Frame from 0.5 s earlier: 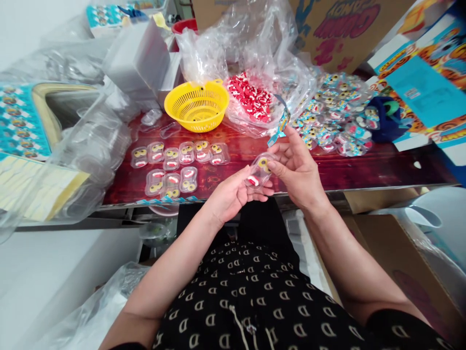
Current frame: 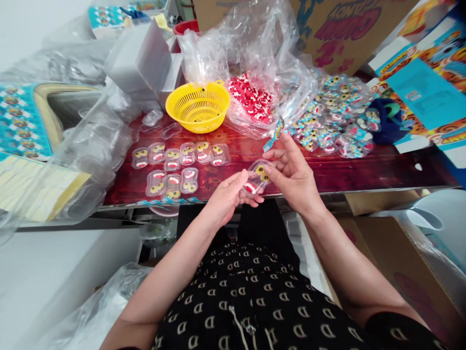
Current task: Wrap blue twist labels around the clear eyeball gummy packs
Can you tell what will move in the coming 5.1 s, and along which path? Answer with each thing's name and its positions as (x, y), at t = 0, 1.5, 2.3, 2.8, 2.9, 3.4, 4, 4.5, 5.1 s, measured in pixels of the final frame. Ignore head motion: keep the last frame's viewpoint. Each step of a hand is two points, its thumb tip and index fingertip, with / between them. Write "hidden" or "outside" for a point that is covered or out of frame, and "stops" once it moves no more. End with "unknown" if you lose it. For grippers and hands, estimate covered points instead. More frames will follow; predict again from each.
clear eyeball gummy pack: (257, 179) (249, 179) (249, 178) (247, 177) (248, 176) (249, 175) (248, 174) (241, 168) (250, 174)
blue twist label: (275, 134) (266, 139) (269, 131) (257, 174) (247, 177) (241, 176) (240, 174) (241, 169) (248, 172)
left hand: (248, 170)/(259, 177) (241, 167)/(256, 169) (250, 176)/(249, 181) (246, 176)/(247, 179) (246, 177)/(248, 179) (246, 183)/(249, 181) (245, 176)/(246, 181) (235, 163)/(239, 172) (245, 167)/(246, 189)
right hand: (264, 171)/(279, 131) (255, 167)/(270, 134) (257, 167)/(271, 135) (262, 174)/(267, 176) (253, 178)/(259, 182) (247, 178)/(255, 182) (248, 177)/(253, 182) (253, 177)/(255, 180) (252, 183)/(258, 192)

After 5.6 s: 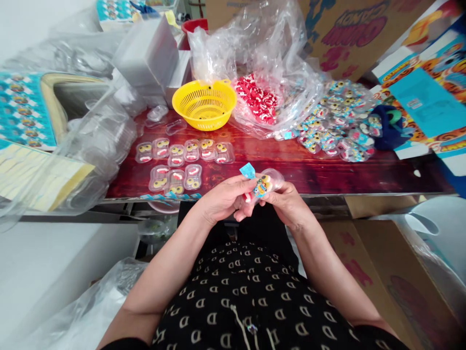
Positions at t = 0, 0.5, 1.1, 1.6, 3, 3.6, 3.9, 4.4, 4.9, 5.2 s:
clear eyeball gummy pack: (264, 186) (266, 181) (262, 182) (261, 189) (279, 166) hidden hidden hidden hidden hidden
blue twist label: (258, 184) (263, 179) (257, 181) (256, 192) (276, 168) hidden hidden hidden hidden hidden
clear eyeball gummy pack: (224, 152) (224, 152) (224, 152) (224, 152) (224, 152) (224, 152) (225, 152) (244, 162) (245, 178) (245, 178)
left hand: (265, 182)/(255, 197) (259, 176)/(260, 190) (253, 173)/(255, 178) (260, 180)/(263, 177) (248, 176)/(251, 172) (249, 187)/(258, 188) (249, 186)/(257, 188) (229, 163)/(237, 164) (241, 166)/(248, 162) (249, 186)/(248, 163)
right hand: (260, 197)/(258, 191) (264, 177)/(257, 183) (264, 186)/(264, 188) (261, 195)/(260, 190) (279, 163)/(277, 163) (224, 165)/(220, 144) (224, 163)/(219, 147) (243, 174)/(236, 155) (239, 193)/(233, 159) (250, 170)/(246, 164)

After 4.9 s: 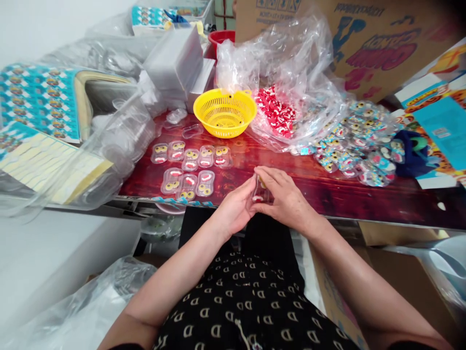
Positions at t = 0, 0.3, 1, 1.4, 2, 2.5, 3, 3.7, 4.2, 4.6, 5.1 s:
clear eyeball gummy pack: (261, 191) (261, 191) (254, 225) (174, 217) (166, 206) (247, 203) (248, 201) (247, 199) (244, 187) (246, 186) (257, 199)
blue twist label: hidden hidden (203, 207) (212, 218) (206, 234) (242, 209) (243, 204) (238, 203) (243, 193) (245, 193) (252, 209)
left hand: (258, 179)/(266, 175) (266, 201)/(265, 175) (258, 223)/(254, 227) (175, 214)/(178, 214) (169, 201)/(166, 206) (253, 209)/(252, 206) (251, 213)/(253, 211) (247, 203)/(250, 211) (243, 191)/(249, 203) (246, 189)/(251, 201) (254, 201)/(257, 217)
right hand: (252, 205)/(250, 171) (269, 184)/(263, 177) (264, 212)/(259, 223) (218, 221)/(219, 210) (212, 228)/(219, 232) (251, 206)/(255, 213) (251, 201)/(255, 210) (247, 199)/(252, 208) (260, 196)/(262, 190) (263, 194)/(261, 190) (260, 204)/(259, 206)

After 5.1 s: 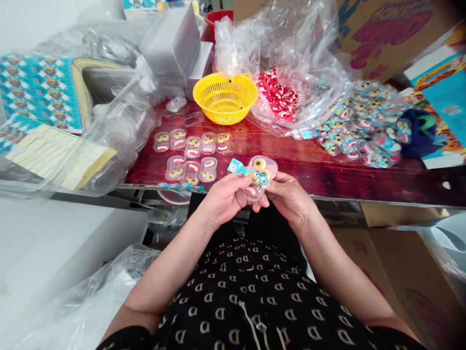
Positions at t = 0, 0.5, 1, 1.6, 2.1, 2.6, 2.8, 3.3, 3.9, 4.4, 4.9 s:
clear eyeball gummy pack: (259, 178) (262, 182) (267, 186) (255, 177) (264, 180) (263, 185) (266, 189) (271, 215) (257, 218) (299, 163) hidden
blue twist label: (255, 177) (258, 182) (262, 185) (250, 177) (253, 181) (256, 183) (257, 186) (262, 207) (283, 182) (296, 167) hidden
left hand: (256, 179)/(260, 195) (259, 184)/(254, 196) (264, 187)/(260, 197) (254, 178)/(259, 168) (261, 187)/(264, 168) (250, 175)/(254, 181) (257, 182)/(255, 182) (266, 205)/(270, 183) (268, 204)/(273, 189) (260, 190)/(261, 183) (255, 182)/(253, 178)
right hand: (262, 182)/(261, 186) (265, 188)/(259, 188) (262, 188)/(260, 189) (269, 180)/(265, 182) (258, 189)/(257, 189) (262, 191)/(267, 183) (264, 196)/(272, 191) (271, 209)/(267, 202) (259, 213)/(251, 211) (296, 162)/(296, 158) (360, 99)/(349, 94)

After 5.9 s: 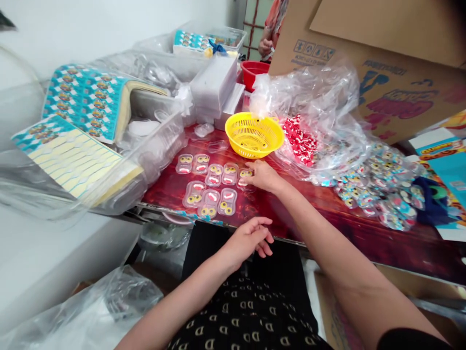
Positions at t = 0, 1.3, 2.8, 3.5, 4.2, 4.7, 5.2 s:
clear eyeball gummy pack: (246, 178) (289, 232) (212, 265) (183, 263) (194, 258) (259, 250) (263, 240)
blue twist label: hidden hidden (214, 227) (216, 236) (242, 238) (271, 262) (268, 249)
left hand: (273, 230)/(272, 225) (279, 221)/(299, 231) (216, 261)/(213, 260) (186, 262)/(185, 262) (198, 253)/(197, 254) (263, 248)/(261, 245) (263, 251)/(265, 248)
right hand: (240, 180)/(244, 166) (280, 223)/(275, 203) (237, 251)/(234, 238) (221, 234)/(223, 231) (243, 240)/(242, 240) (266, 252)/(268, 256) (265, 243)/(266, 248)

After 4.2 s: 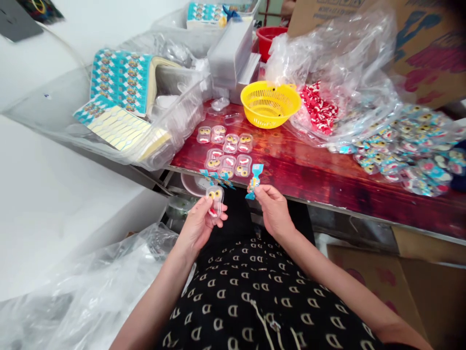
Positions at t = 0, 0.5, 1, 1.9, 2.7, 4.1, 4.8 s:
clear eyeball gummy pack: (214, 201) (269, 197) (273, 192) (271, 194) (277, 183) (284, 185) (288, 191)
blue twist label: (254, 182) (278, 191) (277, 192) (272, 193) (283, 182) (288, 184) (287, 187)
left hand: (218, 197)/(216, 201) (273, 194)/(271, 196) (273, 201)/(276, 198) (271, 193)/(272, 197) (274, 180)/(279, 193) (282, 185)/(281, 180) (283, 179)/(278, 185)
right hand: (255, 189)/(255, 192) (276, 192)/(277, 200) (275, 193)/(276, 200) (273, 195)/(274, 201) (289, 188)/(288, 194) (292, 189)/(284, 192) (287, 196)/(284, 196)

